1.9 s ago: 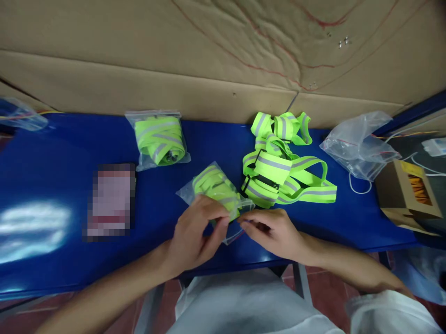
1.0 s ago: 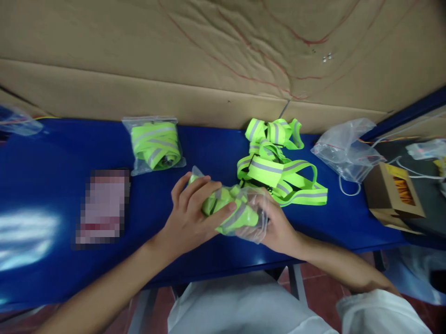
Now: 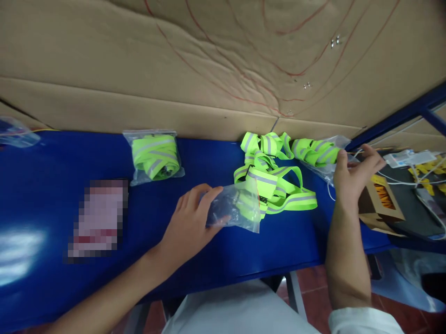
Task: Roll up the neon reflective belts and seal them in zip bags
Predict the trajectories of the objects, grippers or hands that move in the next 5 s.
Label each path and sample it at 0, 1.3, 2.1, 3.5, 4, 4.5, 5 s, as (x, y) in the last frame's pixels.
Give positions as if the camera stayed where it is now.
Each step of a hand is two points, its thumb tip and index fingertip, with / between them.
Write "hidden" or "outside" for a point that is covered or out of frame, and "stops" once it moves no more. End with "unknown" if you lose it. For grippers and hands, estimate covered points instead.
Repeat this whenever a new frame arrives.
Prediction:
clear zip bag: (235, 206) (280, 161) stops
neon reflective belt: (316, 151) (304, 160) stops
clear zip bag: (154, 156) (180, 158) (222, 218) (224, 226) (226, 216) (226, 215) (225, 224)
neon reflective belt: (155, 156) (180, 158) (219, 213) (219, 216) (220, 211) (222, 214) (226, 227)
left hand: (225, 214)/(219, 189) (154, 164)/(161, 159) (197, 189)/(197, 171) (239, 250)/(230, 245) (219, 238)/(218, 220) (233, 243)/(231, 196) (242, 262)/(237, 216)
right hand: (340, 151)/(357, 146) (291, 199)/(290, 183) (244, 225)/(242, 239) (239, 250)/(241, 250) (245, 226)/(253, 232) (247, 219)/(254, 221) (239, 237)/(239, 231)

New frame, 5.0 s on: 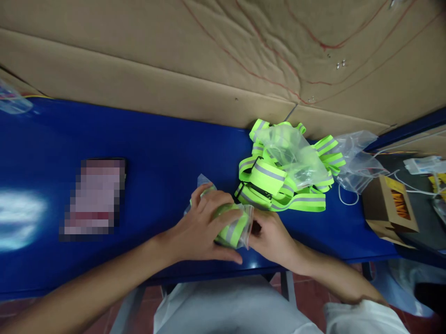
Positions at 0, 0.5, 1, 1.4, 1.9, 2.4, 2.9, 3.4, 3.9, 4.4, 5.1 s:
clear zip bag: (294, 156) (294, 156) (294, 156) (294, 156) (294, 156) (288, 127) (302, 120) (356, 151) (364, 143) stops
neon reflective belt: (328, 156) (328, 156) (328, 156) (328, 156) (328, 156) (328, 156) (328, 156) (328, 156) (325, 155) (291, 157) (284, 159)
clear zip bag: (226, 218) (228, 212) (222, 214) (219, 224) (202, 188) (222, 238) (243, 254) (251, 244) (251, 260) (251, 294) (247, 273)
neon reflective belt: (227, 221) (226, 215) (227, 218) (242, 213) (292, 181) (193, 161) stops
neon reflective belt with black buckle: (270, 184) (270, 184) (270, 184) (270, 184) (270, 184) (270, 184) (270, 184) (270, 184) (271, 192) (233, 190) (237, 188)
left hand: (242, 260)/(241, 212) (235, 226)/(255, 214) (240, 228)/(255, 215) (241, 231)/(244, 200) (219, 196)/(213, 167) (233, 231)/(236, 212) (232, 233)/(236, 218) (234, 233)/(239, 219) (242, 250)/(249, 236) (243, 268)/(250, 254) (239, 255)/(249, 233)
right hand: (240, 232)/(241, 227) (242, 224)/(248, 224) (245, 232)/(248, 234) (246, 227)/(251, 231) (316, 198)/(313, 188) (298, 168)/(307, 147) (320, 134)/(311, 126) (342, 157)/(347, 152) (286, 179)/(289, 156) (253, 166)/(256, 147) (258, 257)/(246, 246)

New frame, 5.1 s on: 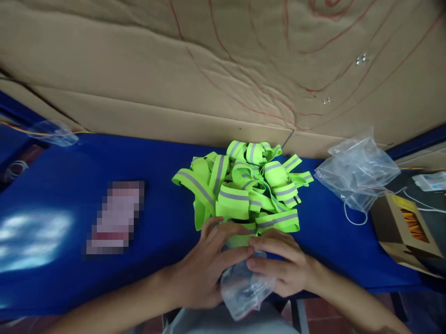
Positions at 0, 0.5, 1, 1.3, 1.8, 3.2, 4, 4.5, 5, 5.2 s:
clear zip bag: (246, 284) (336, 239) (394, 147) (400, 148) (309, 158) stops
neon reflective belt with black buckle: (242, 204) (242, 204) (242, 204) (242, 204) (239, 212) (239, 222) (233, 223) (232, 221) (231, 225) (230, 223)
left hand: (244, 276)/(253, 252) (248, 293)/(252, 248) (241, 250)/(251, 241) (241, 256)/(248, 249) (237, 249)/(246, 240) (232, 253)/(238, 228) (234, 249)/(246, 223) (229, 242)/(241, 225) (218, 222)/(220, 209) (219, 217)/(220, 202)
right hand: (262, 278)/(250, 265) (357, 213)/(335, 199) (365, 187)/(369, 161) (346, 189)/(356, 160) (273, 205)/(265, 194) (240, 253)/(238, 228) (241, 244)/(240, 220) (240, 250)/(237, 213) (240, 251)/(241, 207) (242, 247)/(247, 212)

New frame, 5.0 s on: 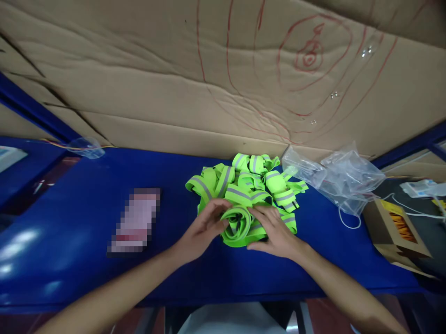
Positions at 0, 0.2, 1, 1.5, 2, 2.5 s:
neon reflective belt with black buckle: (240, 221) (241, 220) (239, 229) (240, 231) stops
left hand: (229, 220)/(230, 210) (229, 216)/(229, 206) (228, 237)/(239, 221) (235, 231)/(236, 212) (234, 230)/(244, 212) (245, 235)/(249, 222)
right hand: (246, 251)/(246, 210) (247, 247)/(252, 214) (250, 237)/(247, 220) (259, 221)/(263, 190) (238, 238)/(243, 207) (243, 231)/(244, 207)

